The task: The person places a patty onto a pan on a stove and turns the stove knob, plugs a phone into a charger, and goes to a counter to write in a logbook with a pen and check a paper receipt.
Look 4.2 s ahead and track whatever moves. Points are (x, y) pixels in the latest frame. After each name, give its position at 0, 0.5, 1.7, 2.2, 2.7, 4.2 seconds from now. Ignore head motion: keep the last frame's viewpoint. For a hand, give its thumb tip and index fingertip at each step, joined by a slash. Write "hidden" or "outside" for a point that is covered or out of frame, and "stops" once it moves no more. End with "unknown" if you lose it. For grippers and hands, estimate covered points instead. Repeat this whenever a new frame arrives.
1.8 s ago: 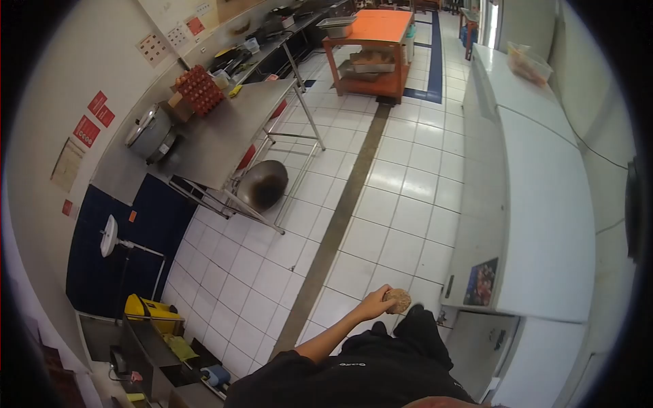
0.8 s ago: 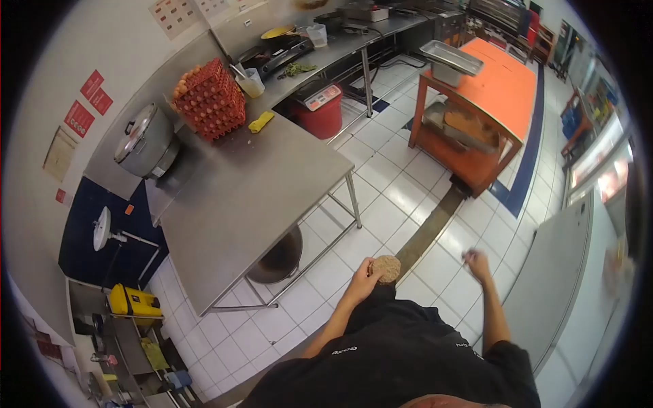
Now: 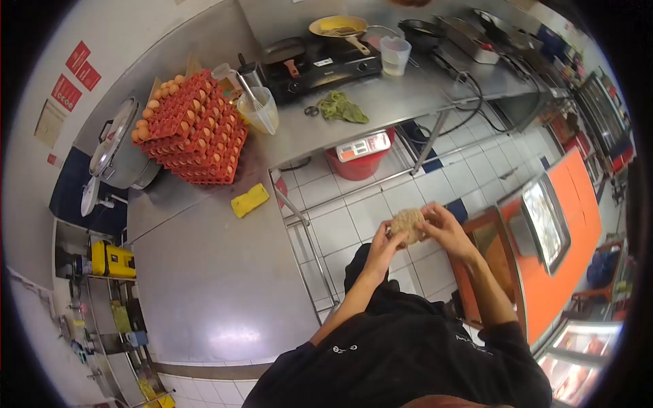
round patties: (407, 226) (289, 41) (288, 53) (288, 53) (288, 53) hidden
left hand: (404, 232)/(401, 223) (303, 93)/(297, 97) (291, 82)/(288, 84) (294, 85)/(299, 92) (297, 88)/(296, 96) (452, 367)/(465, 373)
right hand: (421, 225)/(420, 215) (295, 37)/(299, 39) (285, 40)/(285, 35) (331, 69)/(339, 76) (361, 104)/(369, 112) (450, 381)/(450, 377)

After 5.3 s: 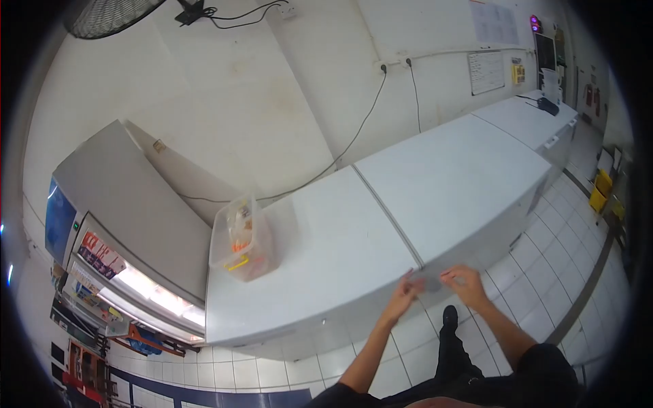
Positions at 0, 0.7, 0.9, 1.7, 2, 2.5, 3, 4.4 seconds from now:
left hand: (418, 283)/(414, 272) (385, 205)/(369, 205) unknown
right hand: (450, 276)/(444, 276) (308, 27)/(304, 23) (288, 21)/(285, 11) (301, 49)/(303, 47) (424, 155)/(426, 159) (543, 312)/(541, 315) (589, 298)/(585, 299) (614, 167)/(611, 173)

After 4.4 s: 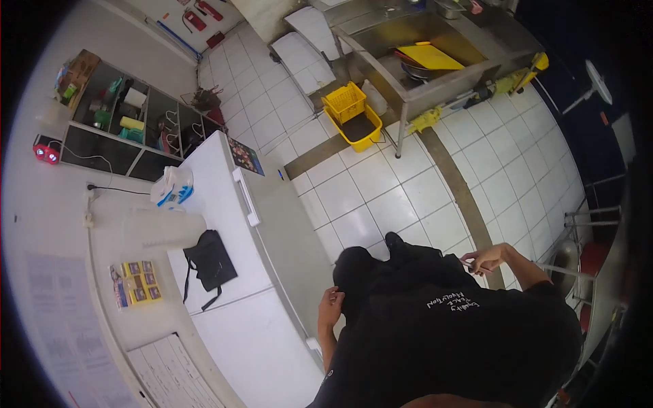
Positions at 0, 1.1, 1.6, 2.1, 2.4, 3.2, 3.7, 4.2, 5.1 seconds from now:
black smartphone: hidden (179, 158) (169, 164) (166, 174) (166, 174) (140, 162) (127, 131) (129, 108) (134, 102)
white charging cable: (90, 157) (90, 157) (111, 176) (109, 170) (109, 170) (101, 168) (119, 137) (118, 135) (120, 122)
left hand: (344, 293)/(338, 287) (169, 166)/(175, 162) (161, 167)/(169, 166) (159, 169)/(167, 171) (160, 172)/(166, 172) (135, 169)/(138, 167) (118, 145)/(118, 137) (120, 121)/(122, 113) (123, 119)/(127, 109)
right hand: (473, 273)/(459, 263) (88, 148)/(92, 145) (49, 150)/(51, 148) (48, 147)/(49, 147) (49, 145)/(50, 144) (103, 140)/(102, 143) (135, 110)/(135, 113) (146, 96)/(145, 98) (139, 97)/(132, 100)

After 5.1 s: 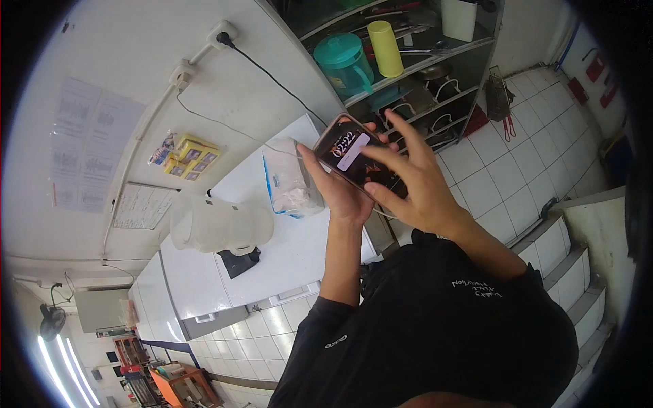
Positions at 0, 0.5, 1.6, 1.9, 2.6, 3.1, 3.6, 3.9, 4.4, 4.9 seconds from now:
black smartphone: (361, 161) (374, 163) (334, 18) (327, 18) (313, 4) (309, 5) hidden hidden hidden hidden
white charging cable: (281, 150) (287, 150) (305, 137) (291, 133) (284, 131) (284, 136) (272, 151) (265, 162) hidden hidden
left hand: (297, 150)/(348, 119) (306, 146)/(357, 118) (331, 128)/(330, 109) (334, 143)/(323, 124) (316, 174)/(311, 155) (345, 243)/(343, 232) (355, 327)/(354, 325) (366, 340)/(368, 342) (318, 385)/(329, 382) outside
right hand: (371, 193)/(369, 150) (391, 187)/(393, 138) (341, 22)/(341, 21) (329, 23)/(342, 14) (311, 8)/outside (326, 13)/(335, 14) (295, 25)/(285, 14) (338, 280)/(342, 278) (325, 328)/(332, 316) (243, 368)/(246, 365)

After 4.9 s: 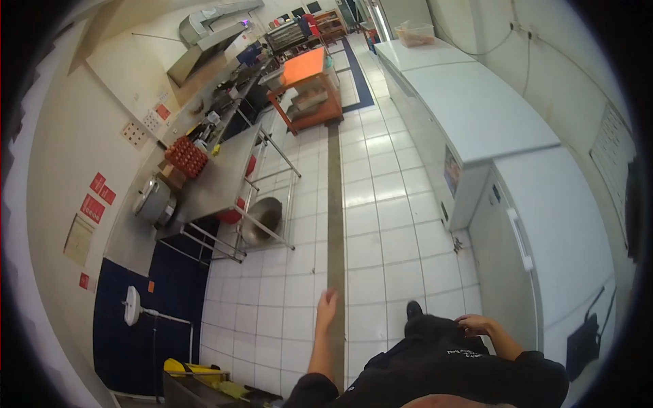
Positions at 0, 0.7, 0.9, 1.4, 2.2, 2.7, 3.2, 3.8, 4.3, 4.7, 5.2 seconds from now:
left hand: (335, 294)/(334, 291) (313, 201)/(313, 205) (297, 128)/(296, 129) (319, 144)/(319, 151) (306, 68)/(306, 70) (332, 62)/(332, 65) (337, 54)/(338, 56) (341, 34)/(342, 35) (338, 49)/(338, 51) (337, 40)/(338, 43) (338, 37)/(338, 39)
right hand: (457, 329)/(452, 323) (378, 179)/(375, 176) (369, 145)/(361, 141) (366, 103)/(361, 103) (349, 72)/(343, 73) (353, 56)/(352, 57) (359, 55)/(360, 56) (357, 43)/(357, 42) (362, 41)/(363, 42) (361, 38)/(361, 39) (355, 32)/(355, 33)

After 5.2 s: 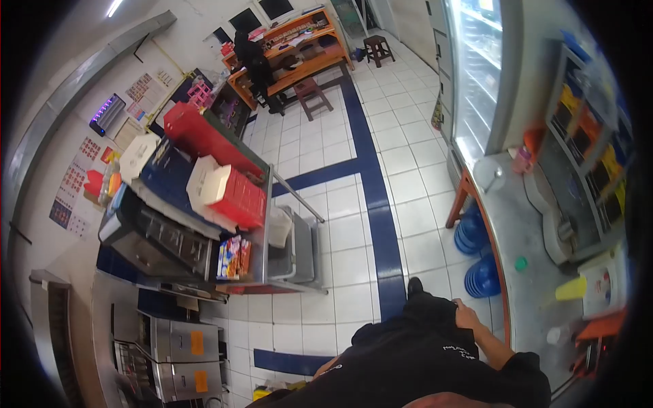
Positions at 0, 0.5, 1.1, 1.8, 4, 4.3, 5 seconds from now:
left hand: (357, 359)/(357, 358) (349, 250)/(350, 256) (331, 94)/(331, 96) (334, 80)/(334, 85) unknown
right hand: (454, 320)/(453, 313) (435, 218)/(436, 218) (391, 100)/(389, 99) (387, 60)/(386, 61) unknown

